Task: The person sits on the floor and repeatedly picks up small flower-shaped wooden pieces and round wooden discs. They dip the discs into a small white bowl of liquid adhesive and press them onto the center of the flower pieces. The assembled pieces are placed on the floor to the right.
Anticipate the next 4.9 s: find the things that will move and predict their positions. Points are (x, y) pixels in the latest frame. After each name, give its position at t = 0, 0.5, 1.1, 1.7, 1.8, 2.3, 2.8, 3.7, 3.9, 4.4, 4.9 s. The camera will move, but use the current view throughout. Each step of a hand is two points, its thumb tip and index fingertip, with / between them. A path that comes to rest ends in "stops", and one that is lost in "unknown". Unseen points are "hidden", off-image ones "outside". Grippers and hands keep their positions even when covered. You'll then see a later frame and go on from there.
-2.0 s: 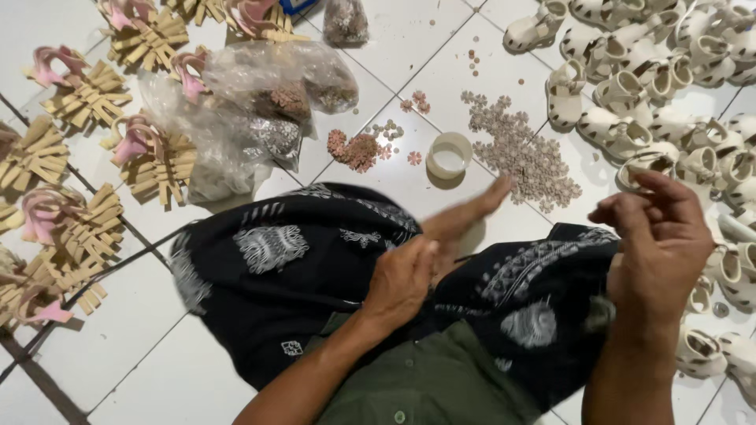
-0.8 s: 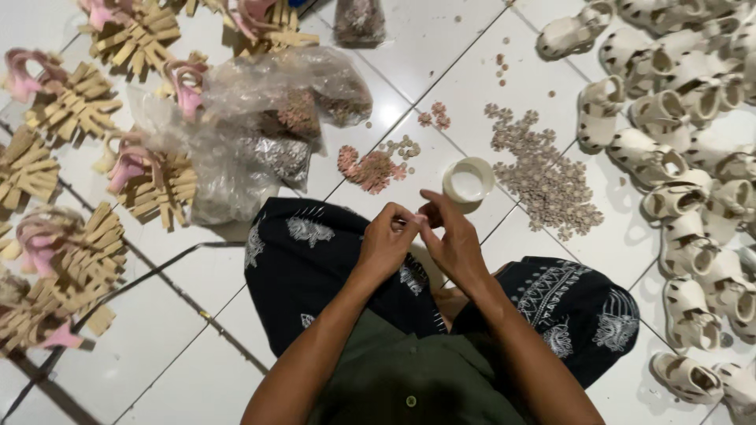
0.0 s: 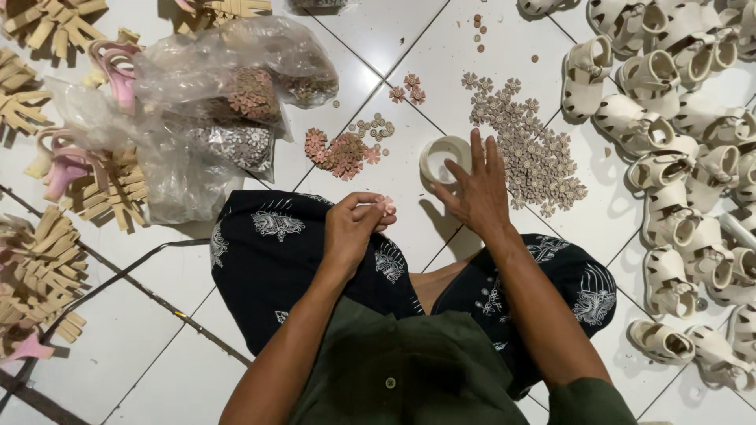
pink flower piece: (385, 207) (382, 202) (390, 199) (396, 205) (396, 206) (400, 211) (395, 206) (364, 210) (366, 209) (398, 214) (407, 215)
small round wooden disc: hidden hidden hidden hidden hidden hidden hidden hidden (405, 168) (440, 216) (424, 216)
left hand: (381, 204)/(382, 201) (373, 202)/(383, 198) (382, 199)/(391, 192) (394, 206)/(402, 196) (393, 206)/(403, 196) (395, 210)/(404, 203) (391, 206)/(398, 201) (359, 212)/(369, 206) (360, 210)/(369, 206) (389, 212)/(401, 206) (399, 212)/(408, 205)
right hand: (425, 183)/(442, 158) (420, 177)/(441, 160) (442, 201)/(441, 188) (410, 226)/(399, 204) (411, 226)/(400, 204) (424, 225)/(414, 210) (430, 217)/(427, 199) (384, 144)/(389, 147) (394, 169)/(401, 152) (445, 207)/(452, 185) (430, 218)/(447, 183)

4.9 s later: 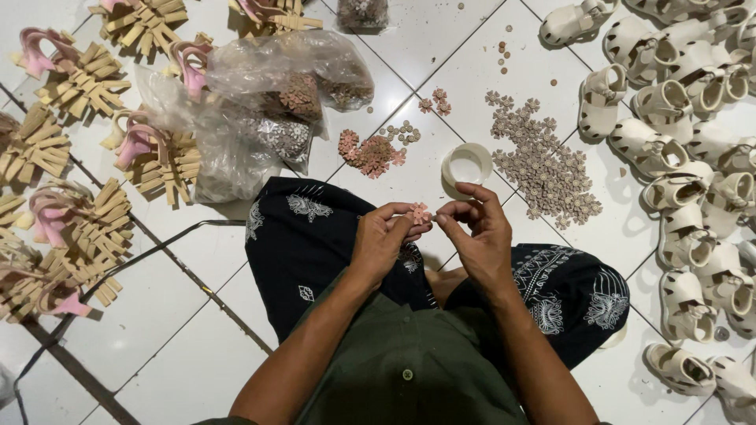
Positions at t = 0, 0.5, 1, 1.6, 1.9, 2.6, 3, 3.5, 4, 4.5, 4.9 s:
pink flower piece: (419, 214) (420, 217) (429, 223) (428, 227) (430, 230) (424, 230) (434, 231) (427, 228) (426, 234) (432, 240) (430, 209)
small round wooden disc: (435, 217) (422, 214) (429, 222) (429, 227) (431, 229) (424, 230) (435, 231) (427, 228) (426, 234) (432, 239) (430, 209)
left hand: (410, 215)/(419, 210) (417, 217)/(425, 214) (420, 222)/(431, 221) (422, 227)/(433, 224) (429, 233)/(434, 229) (412, 214)/(434, 227) (426, 228)/(432, 227) (413, 216)/(428, 230) (416, 220)/(429, 235) (427, 235)/(433, 242) (424, 234)/(426, 221)
right hand: (440, 220)/(458, 187) (434, 217)/(449, 195) (448, 216)/(459, 194) (441, 220)/(453, 195) (443, 221)/(456, 197) (437, 229)/(449, 202) (452, 223)/(458, 203) (445, 227)/(454, 204) (438, 229)/(451, 202) (439, 232)/(444, 210) (442, 206)/(449, 185)

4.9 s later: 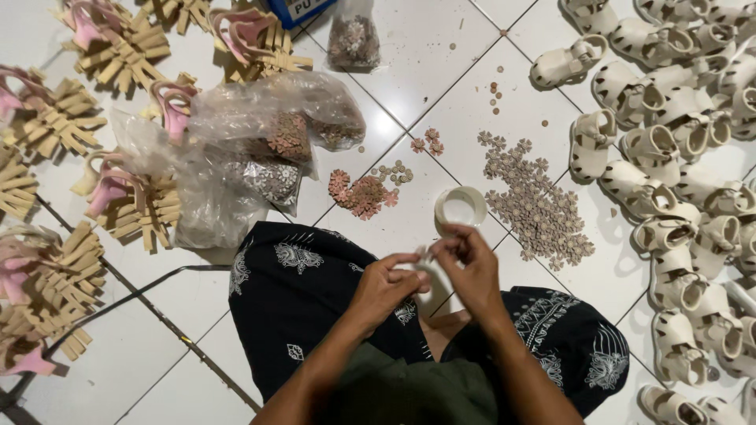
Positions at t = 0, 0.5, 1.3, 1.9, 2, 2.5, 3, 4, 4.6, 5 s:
pink flower piece: (425, 254) (413, 140) (406, 134) stops
pink flower piece: (391, 197) (391, 197) (391, 197) (383, 205) (385, 204) (404, 257) (388, 264) (394, 256) (412, 269) (410, 263)
small round wooden disc: (425, 254) (413, 140) (406, 134) stops
left hand: (419, 279)/(421, 262) (406, 271)/(409, 266) (400, 258)/(405, 263) (392, 250)/(394, 253) (389, 244)/(393, 259) (405, 254)/(405, 255) (380, 261)/(382, 255) (385, 252)/(390, 250) (404, 262)/(412, 261) (401, 256)/(410, 255)
right hand: (437, 249)/(443, 227) (420, 129)/(427, 115) (406, 199)/(409, 185) (379, 207)/(384, 183) (382, 210)/(385, 185) (406, 263)/(418, 227) (438, 228)/(454, 205) (446, 235)/(460, 230) (420, 264)/(428, 233) (428, 269)/(430, 249)

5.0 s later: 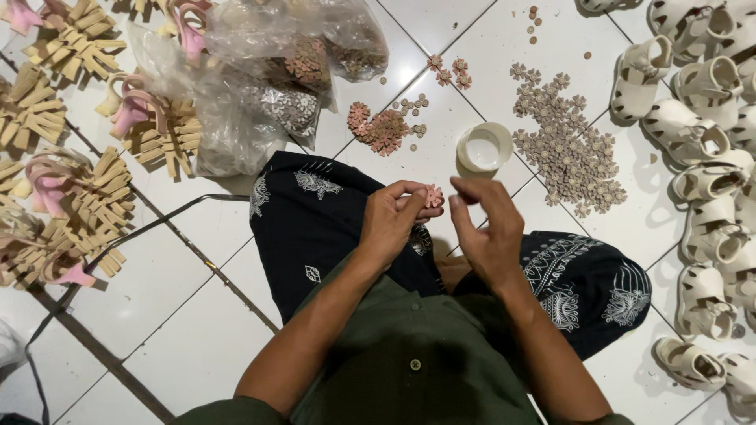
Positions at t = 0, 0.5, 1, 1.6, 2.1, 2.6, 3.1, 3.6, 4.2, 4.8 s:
pink flower piece: (432, 197) (432, 193) (434, 193) (429, 199) (420, 199) (427, 198) (432, 197) (429, 205) (392, 204) (398, 202)
left hand: (424, 191)/(432, 192) (424, 191)/(433, 192) (427, 191)/(437, 192) (420, 191)/(429, 192) (409, 193)/(420, 193) (417, 191)/(427, 190) (423, 194)/(432, 195) (419, 199)/(426, 200) (381, 197)/(393, 199) (387, 193)/(399, 197)
right hand: (451, 201)/(455, 179) (442, 214)/(436, 191) (441, 217)/(434, 193) (473, 207)/(476, 191) (475, 172)/(485, 163) (452, 215)/(448, 197) (439, 223)/(431, 196) (443, 225)/(437, 204) (417, 123)/(423, 96) (421, 141)/(424, 126)

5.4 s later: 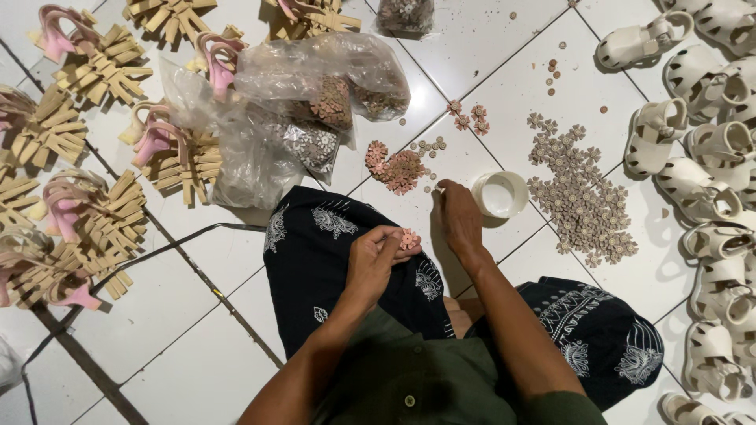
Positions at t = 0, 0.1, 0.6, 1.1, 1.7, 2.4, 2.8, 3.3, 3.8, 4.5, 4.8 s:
pink flower piece: (409, 240) (409, 239) (427, 243) (444, 250) (445, 254) (450, 261) (456, 270) (445, 273) (459, 268) (455, 263) (451, 253)
small round wooden disc: (436, 192) (439, 199) (464, 227) (458, 251) (446, 249) (452, 257) (456, 266) (444, 271) (458, 265) (455, 262) (451, 252)
left hand: (398, 232)/(409, 235) (400, 231)/(410, 235) (415, 234)/(426, 236) (432, 237)/(442, 238) (438, 241)/(448, 241) (447, 258)/(453, 250) (450, 261)/(454, 255) (430, 246)/(455, 258) (457, 269)/(457, 261) (455, 260)/(455, 254) (455, 256)/(450, 229)
right hand: (440, 192)/(440, 177) (437, 194)/(446, 180) (471, 227)/(483, 210) (464, 253)/(478, 232) (455, 253)/(476, 234) (463, 256)/(482, 230) (466, 261)/(480, 238) (458, 261)/(475, 237) (469, 263)/(485, 238) (465, 258)/(474, 235) (462, 249)/(471, 224)

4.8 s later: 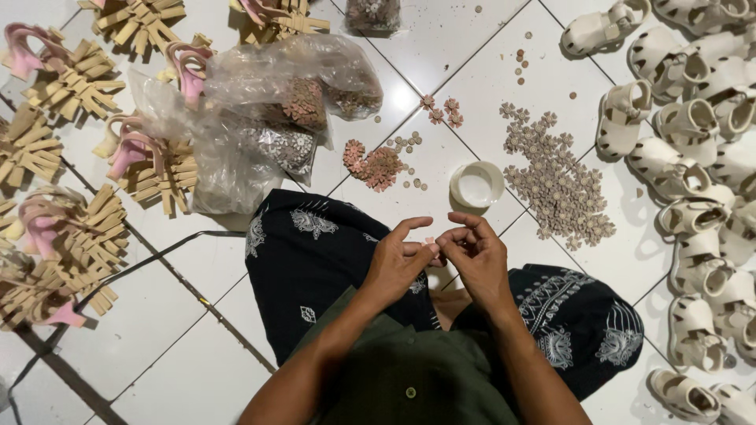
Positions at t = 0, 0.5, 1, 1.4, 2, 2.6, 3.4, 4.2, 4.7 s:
pink flower piece: (431, 244) (451, 107) (441, 96) stops
small round wooden disc: (431, 243) (451, 107) (441, 96) stops
pink flower piece: hidden hidden hidden hidden hidden (401, 186) (419, 220) (433, 223) (402, 226)
left hand: (435, 248)/(430, 221) (420, 246)/(422, 246) (415, 238)/(417, 247) (414, 229)/(418, 241) (397, 201)/(399, 198) (389, 195)/(387, 189) (417, 219)/(415, 212) (417, 215)/(422, 210) (397, 225)/(401, 216)
right hand: (443, 241)/(450, 216) (466, 105)/(477, 86) (458, 118)/(467, 101) (416, 145)/(415, 128) (397, 169)/(404, 142) (405, 186)/(413, 162) (427, 215)/(436, 193) (442, 226)/(455, 196) (450, 205)/(469, 182)

